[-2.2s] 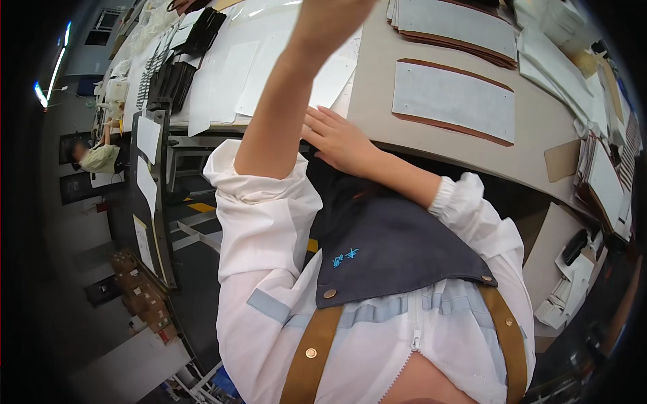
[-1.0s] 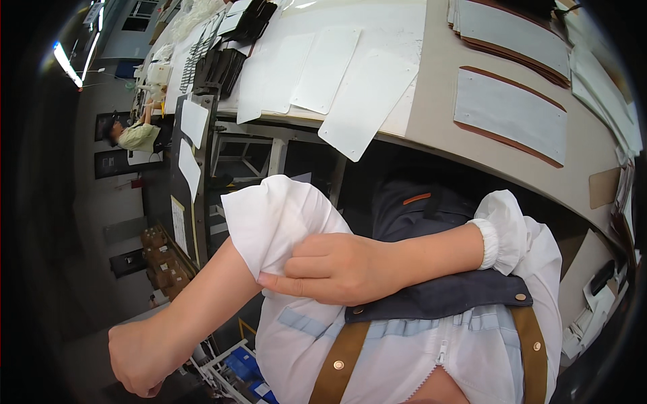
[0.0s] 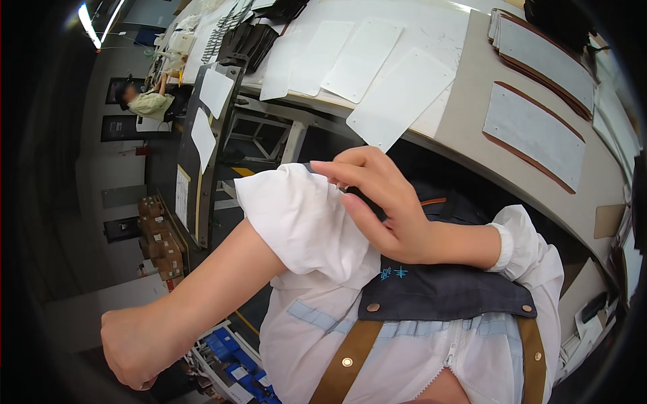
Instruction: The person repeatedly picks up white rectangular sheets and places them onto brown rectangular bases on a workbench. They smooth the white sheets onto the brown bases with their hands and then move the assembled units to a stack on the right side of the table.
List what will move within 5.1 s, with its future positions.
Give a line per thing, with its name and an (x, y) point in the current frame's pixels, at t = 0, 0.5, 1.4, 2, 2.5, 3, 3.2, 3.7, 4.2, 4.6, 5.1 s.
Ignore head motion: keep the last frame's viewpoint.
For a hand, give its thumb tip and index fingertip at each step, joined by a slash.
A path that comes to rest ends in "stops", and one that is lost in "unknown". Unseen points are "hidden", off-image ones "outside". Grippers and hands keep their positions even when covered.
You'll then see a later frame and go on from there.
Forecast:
white rectangular sheet: (400, 99) (400, 99) (400, 99) (404, 73) (503, 130) (531, 146) stops
left hand: (259, 314)/(253, 291) (288, 261)/(278, 248) (244, 153)/(229, 143) (363, 97)/(366, 94) (434, 109)/(440, 103) (483, 115)/(476, 89) (487, 112)/(486, 91) (487, 111)/(489, 100) stops
right hand: (345, 211)/(321, 178) (320, 229)/(295, 205) (393, 220)/(371, 215) (509, 160)/(509, 140) (557, 181)/(556, 180) (574, 194)/(575, 183) (574, 188)/(576, 178) stops

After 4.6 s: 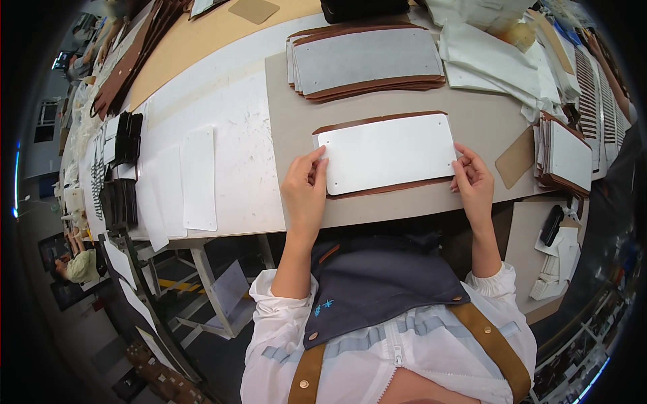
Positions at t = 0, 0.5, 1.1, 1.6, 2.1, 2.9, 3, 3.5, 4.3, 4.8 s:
white rectangular sheet: (388, 154) (388, 154) (386, 155) (385, 155) (385, 153) (385, 148) (383, 146) (380, 147) (418, 128) (559, 146)
brown base with gray lining: (385, 155) (385, 155) (385, 155) (385, 155) (385, 155) (385, 155) (385, 155) (385, 155) (426, 139) (559, 149)
left hand: (325, 162)/(324, 149) (324, 161)/(322, 150) (321, 162)/(321, 151) (322, 162)/(321, 151) (320, 160)/(319, 150) (358, 159)/(356, 128) (374, 156)/(369, 123) (372, 175)/(350, 128) (355, 124)/(351, 117) (343, 136)/(345, 125)
right hand: (454, 164)/(454, 145) (455, 165)/(453, 149) (450, 167)/(447, 151) (452, 166)/(447, 151) (454, 168)/(448, 149) (428, 152)/(426, 126) (390, 153)/(388, 123) (399, 156)/(427, 112) (473, 140)/(470, 131) (598, 155)/(603, 165)

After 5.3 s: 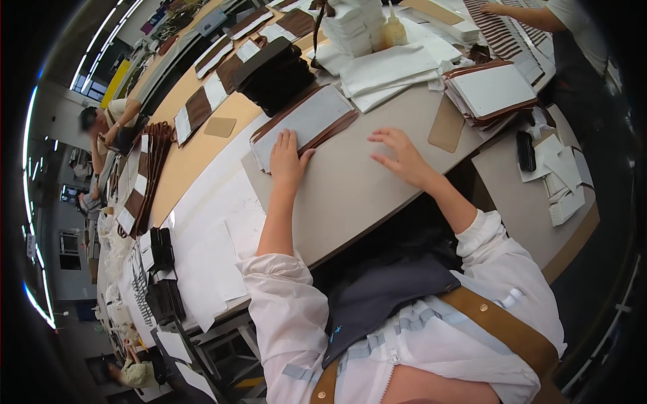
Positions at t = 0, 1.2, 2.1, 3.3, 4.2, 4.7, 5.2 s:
white rectangular sheet: (242, 240) (242, 240) (230, 261) (332, 181) (339, 196) stops
brown base with gray lining: (304, 126) (311, 122) (340, 199) stops
left hand: (311, 149)/(292, 132) (310, 144)/(310, 135) (249, 302)/(237, 277) (296, 214)/(294, 206) (304, 228)/(299, 217) stops
right hand: (374, 157)/(371, 140) (398, 146)/(396, 130) (406, 138)/(400, 126) (393, 153)/(391, 141) (387, 162)/(385, 156) stops

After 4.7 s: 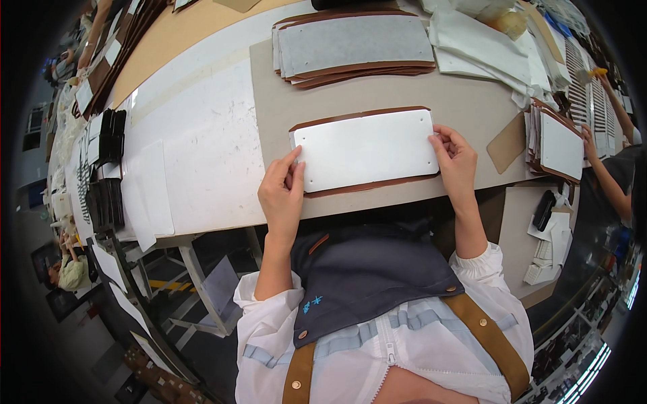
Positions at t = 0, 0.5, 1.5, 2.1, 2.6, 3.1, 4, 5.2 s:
left hand: (301, 166)/(299, 150) (303, 166)/(301, 151) (300, 167)/(299, 151) (302, 168)/(300, 150) (302, 167)/(299, 152) (304, 164)/(298, 151) (306, 166)/(302, 149) (351, 162)/(339, 124)
right hand: (432, 137)/(432, 129) (432, 136)/(434, 127) (429, 140)/(429, 128) (430, 140)/(429, 129) (430, 139)/(429, 128) (430, 140)/(428, 127) (429, 139)/(427, 126) (359, 158)/(366, 117)

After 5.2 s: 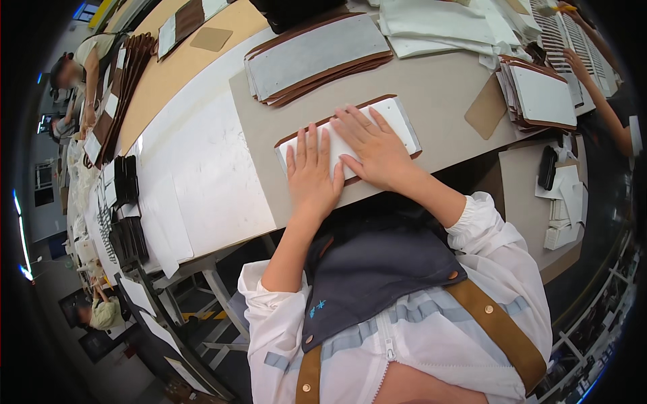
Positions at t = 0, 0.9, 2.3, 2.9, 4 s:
white rectangular sheet: (349, 141) (349, 136) (543, 94) stops
brown base with gray lining: (349, 142) (354, 145) (542, 95) stops
brown base with gray lining: (317, 55) (317, 55) (321, 48) (322, 46) (338, 148)
left hand: (339, 163)/(319, 130) (306, 122)/(300, 119) (315, 78)/(304, 58) (309, 69)/(302, 66) (209, 235)/(188, 219)
right hand: (344, 157)/(341, 118) (418, 120)/(415, 105) (405, 131)/(406, 124) (404, 132)/(405, 126) (392, 162)/(385, 140)

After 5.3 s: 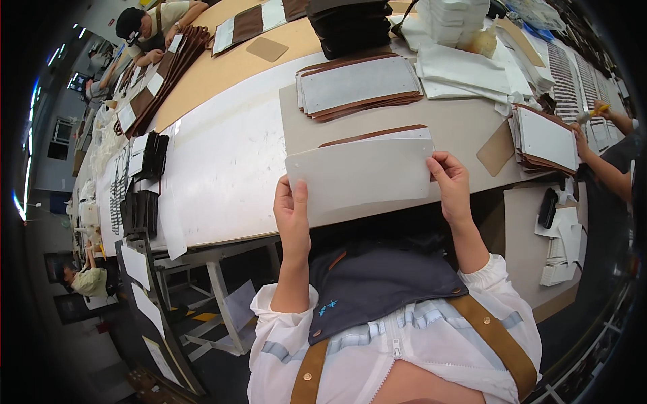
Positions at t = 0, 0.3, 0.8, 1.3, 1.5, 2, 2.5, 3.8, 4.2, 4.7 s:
white rectangular sheet: (362, 176) (375, 174) (381, 163) stops
left hand: (302, 181)/(306, 176) (315, 182)/(306, 169) (326, 173)/(324, 160) (328, 174)/(325, 162) stops
right hand: (429, 160)/(423, 157) (435, 157)/(430, 153) (431, 146)/(432, 137) (430, 147)/(430, 137) stops

